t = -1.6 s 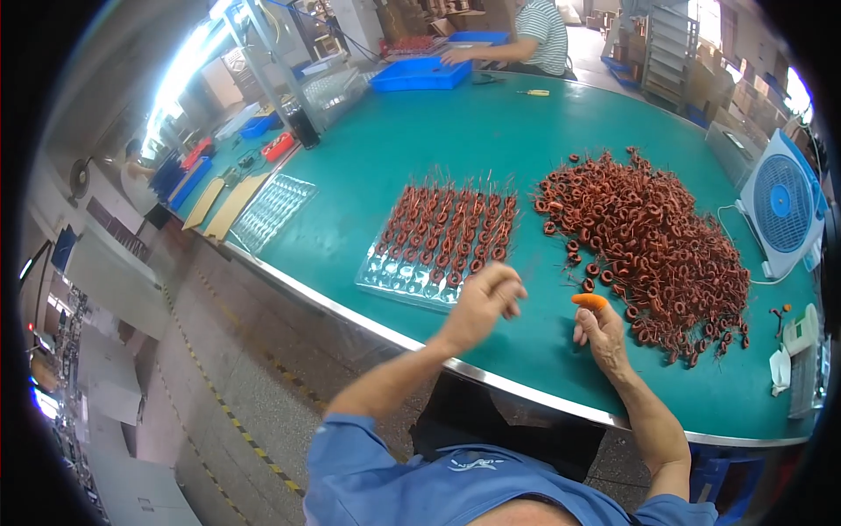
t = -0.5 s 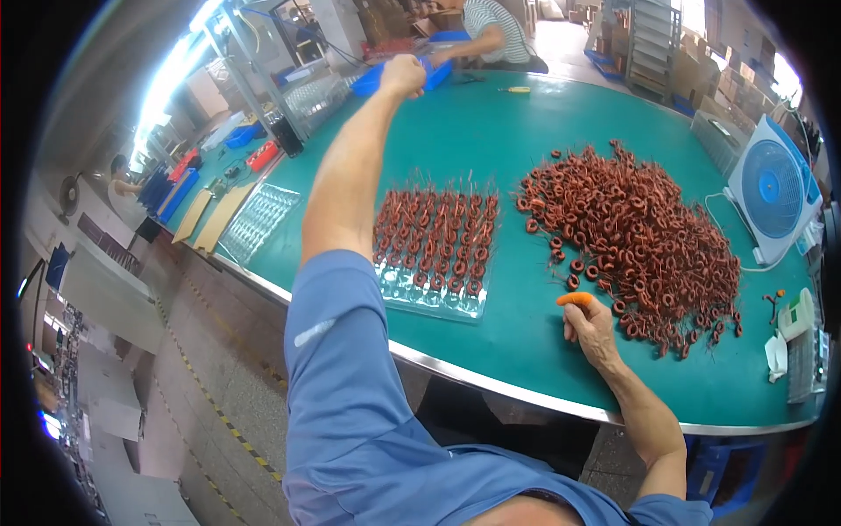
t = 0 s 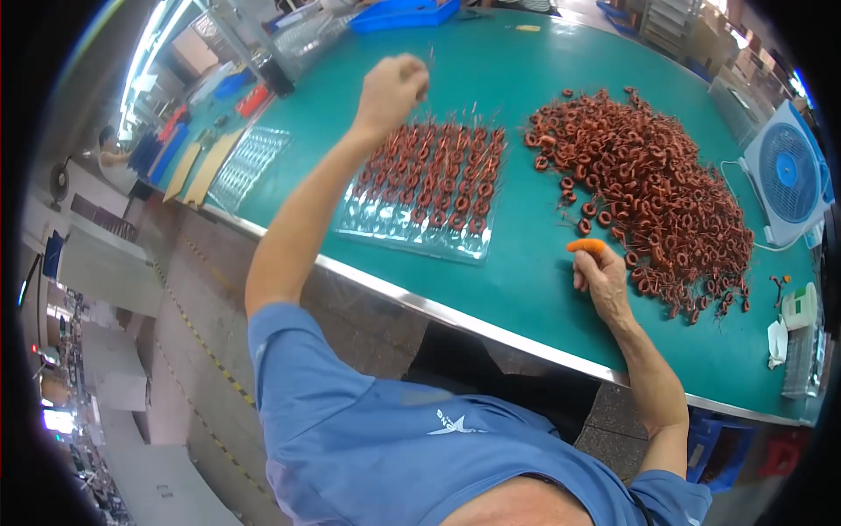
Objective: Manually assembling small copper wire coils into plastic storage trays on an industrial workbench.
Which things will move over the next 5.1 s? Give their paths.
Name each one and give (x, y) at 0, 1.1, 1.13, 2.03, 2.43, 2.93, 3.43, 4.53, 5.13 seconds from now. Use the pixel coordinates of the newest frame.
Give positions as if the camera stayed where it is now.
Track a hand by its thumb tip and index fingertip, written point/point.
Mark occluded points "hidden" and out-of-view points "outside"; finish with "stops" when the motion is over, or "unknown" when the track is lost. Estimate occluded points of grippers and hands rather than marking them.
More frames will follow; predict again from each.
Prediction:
copper wire ring coil: (423, 79) (413, 96) (406, 70) hidden hidden hidden hidden hidden hidden
copper wire ring coil: hidden hidden hidden hidden hidden (582, 192) (575, 185) (592, 254) (572, 246)
left hand: (425, 75)/(423, 75) (410, 101)/(414, 96) (413, 83)/(417, 77) (559, 174)/(563, 163) (571, 193)/(567, 191) (587, 182)/(569, 182) (573, 169)/(575, 178) (594, 266)/(597, 252) (589, 247)/(588, 251)
right hand: (579, 254)/(570, 251) (573, 263)/(567, 261) (573, 261)/(566, 259) (569, 261)/(563, 258) (566, 261)/(560, 257) (567, 261)/(561, 257) (587, 248)/(585, 237) (610, 242)/(609, 241) (605, 247)/(606, 243)

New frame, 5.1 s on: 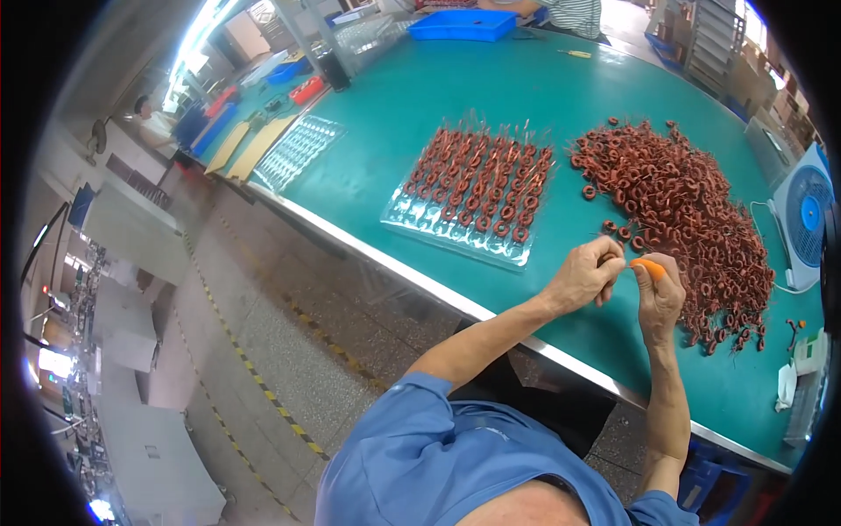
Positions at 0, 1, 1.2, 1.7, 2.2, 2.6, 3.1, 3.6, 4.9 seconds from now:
copper wire ring coil: (608, 260) (601, 263) (606, 266) (605, 263) (623, 266) (616, 276) (604, 263) (587, 277) (429, 193)
left hand: (624, 263)/(622, 267) (611, 262)/(609, 272) (612, 261)/(608, 279) (616, 264)/(613, 265) (622, 274)/(618, 262) (603, 286)/(607, 277) (613, 269)/(611, 259) (597, 274)/(598, 274) (434, 186)/(431, 182)
right hand: (638, 264)/(639, 262) (638, 251)/(624, 261) (634, 254)/(621, 262) (638, 258)/(625, 256) (634, 259)/(626, 271) (621, 267)/(618, 280) (624, 262)/(617, 271) (615, 268)/(606, 262) (616, 247)/(621, 230)

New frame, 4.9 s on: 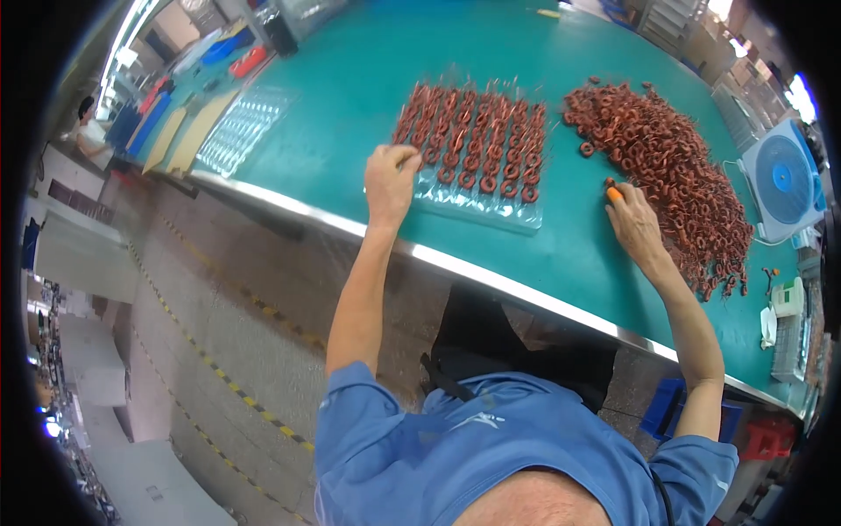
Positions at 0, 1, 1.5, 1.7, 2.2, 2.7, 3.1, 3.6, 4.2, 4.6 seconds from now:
copper wire ring coil: (413, 164) (426, 176) stops
copper wire ring coil: (611, 187) (618, 208) (583, 248) (591, 262) (593, 265) (588, 245) (585, 251) (593, 242) (599, 258) (579, 274)
left hand: (417, 156)/(412, 152) (537, 232)/(539, 223) (583, 233)/(584, 236) (594, 245)/(595, 257) (598, 257)/(598, 262) (592, 250)/(593, 228) (599, 254)/(600, 245) (607, 248)/(613, 232) (610, 264)/(614, 254) (586, 278)/(589, 268)
right hand: (609, 209)/(613, 192) (623, 196)/(618, 186) (616, 241)/(634, 211) (613, 242)/(617, 229) (605, 252)/(596, 255) (605, 269)/(612, 259) (621, 253)/(618, 246) (626, 253)/(603, 244) (636, 258)/(632, 245) (612, 271)/(597, 270)

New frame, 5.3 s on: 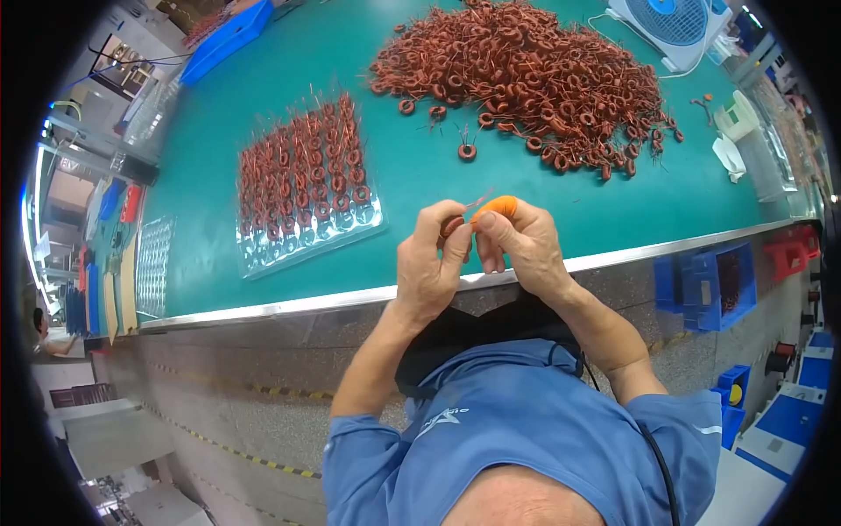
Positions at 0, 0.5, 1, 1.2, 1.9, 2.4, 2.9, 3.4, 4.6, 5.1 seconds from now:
copper wire ring coil: (452, 227) (449, 247) (424, 254) (455, 253) (457, 258) (444, 275) (309, 252) (258, 239) stops
copper wire ring coil: (467, 153) (467, 153) (467, 153) (467, 153) (467, 153) (467, 153) (467, 153) (467, 153) (423, 257) (438, 237)
left hand: (466, 227)/(456, 212) (463, 262)/(454, 243) (420, 252)/(421, 234) (442, 250)/(445, 238) (461, 255)/(469, 243) (458, 269)/(463, 265) (328, 242)/(331, 237) (265, 231)/(261, 228) (435, 253)/(431, 239) (438, 241)/(432, 218)
right hand: (486, 212)/(472, 227) (472, 230)/(472, 242) (447, 244)/(429, 234) (471, 221)/(448, 237) (499, 208)/(477, 237) (466, 238)/(464, 248) (464, 155)/(467, 128) (467, 162)/(470, 136) (436, 231)/(426, 209) (448, 257)/(456, 252)

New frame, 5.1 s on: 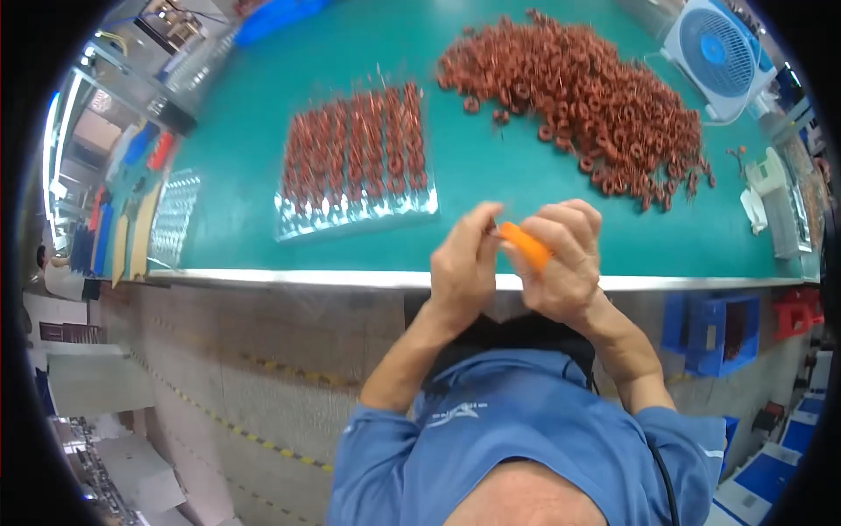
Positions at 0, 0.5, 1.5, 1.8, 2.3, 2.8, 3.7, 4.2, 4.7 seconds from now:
copper wire ring coil: (490, 229) (475, 215) (500, 211) (493, 214) (502, 226) (502, 214) (465, 222) (500, 234) (480, 236)
left hand: (495, 231)/(494, 207) (486, 212)/(491, 205) (500, 222)/(504, 207) (500, 218)/(500, 204) (509, 234)/(514, 232) (504, 216)/(498, 201) (467, 229)/(477, 208) (497, 227)/(508, 227) (476, 232)/(492, 226)
right hand: (507, 245)/(518, 240) (514, 203)/(505, 203) (516, 201)/(499, 211) (538, 189)/(519, 201) (536, 206)/(523, 211) (537, 205)/(519, 216) (497, 208)/(492, 217) (525, 208)/(508, 206) (510, 216)/(500, 219)

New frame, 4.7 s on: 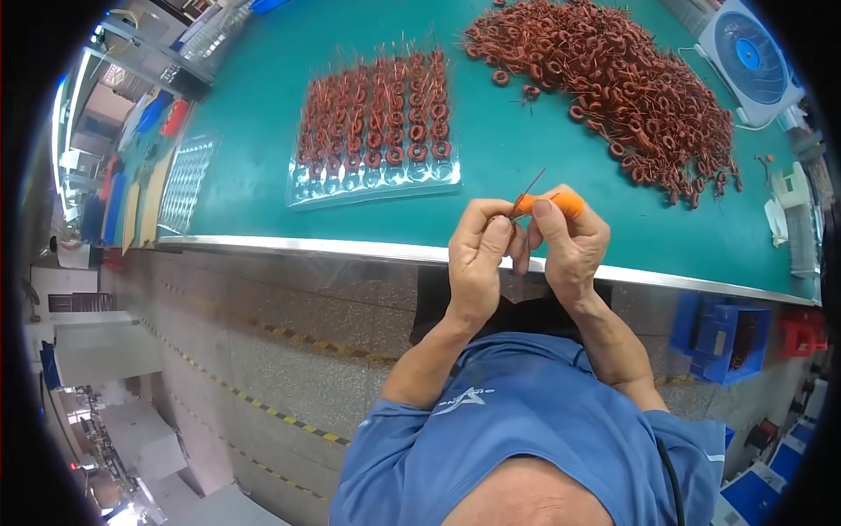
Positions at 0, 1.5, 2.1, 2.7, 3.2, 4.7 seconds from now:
copper wire ring coil: (502, 221) (303, 170) (302, 178) stops
copper wire ring coil: hidden (591, 107) (507, 199) (500, 205) (472, 198) (523, 197)
left hand: (498, 215)/(516, 210) (306, 168)/(300, 164) (506, 191)/(515, 189) (515, 213)/(508, 187) (490, 203)/(482, 185) (538, 186)/(536, 178)
right hand: (535, 201)/(525, 203) (595, 107)/(590, 92) (525, 191)/(515, 168) (522, 221)/(538, 213) (535, 192)/(534, 169) (536, 211)/(553, 151)

